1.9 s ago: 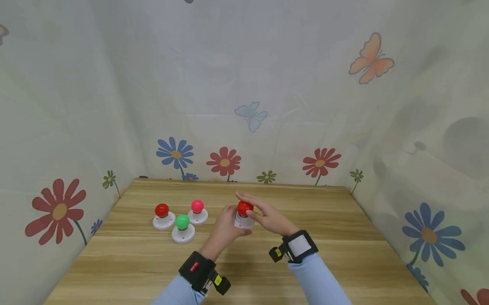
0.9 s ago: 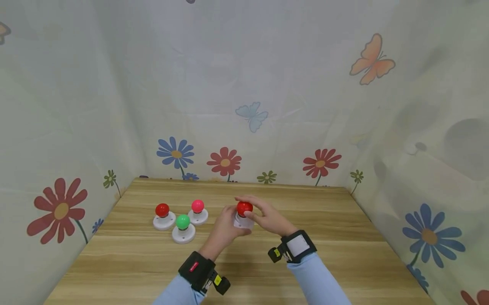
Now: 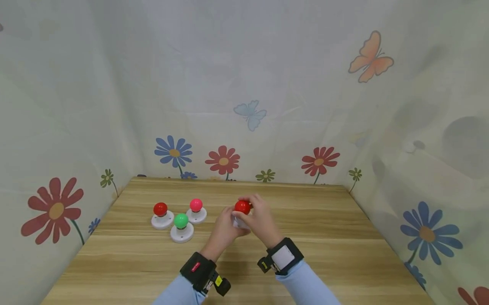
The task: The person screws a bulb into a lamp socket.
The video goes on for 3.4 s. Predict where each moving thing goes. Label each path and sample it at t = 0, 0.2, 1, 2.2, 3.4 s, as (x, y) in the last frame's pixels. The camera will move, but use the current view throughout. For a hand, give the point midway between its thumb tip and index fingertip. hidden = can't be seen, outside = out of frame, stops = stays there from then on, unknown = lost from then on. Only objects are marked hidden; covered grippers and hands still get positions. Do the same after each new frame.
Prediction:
right hand: (240, 205) (239, 204) (239, 207) (273, 222) unknown

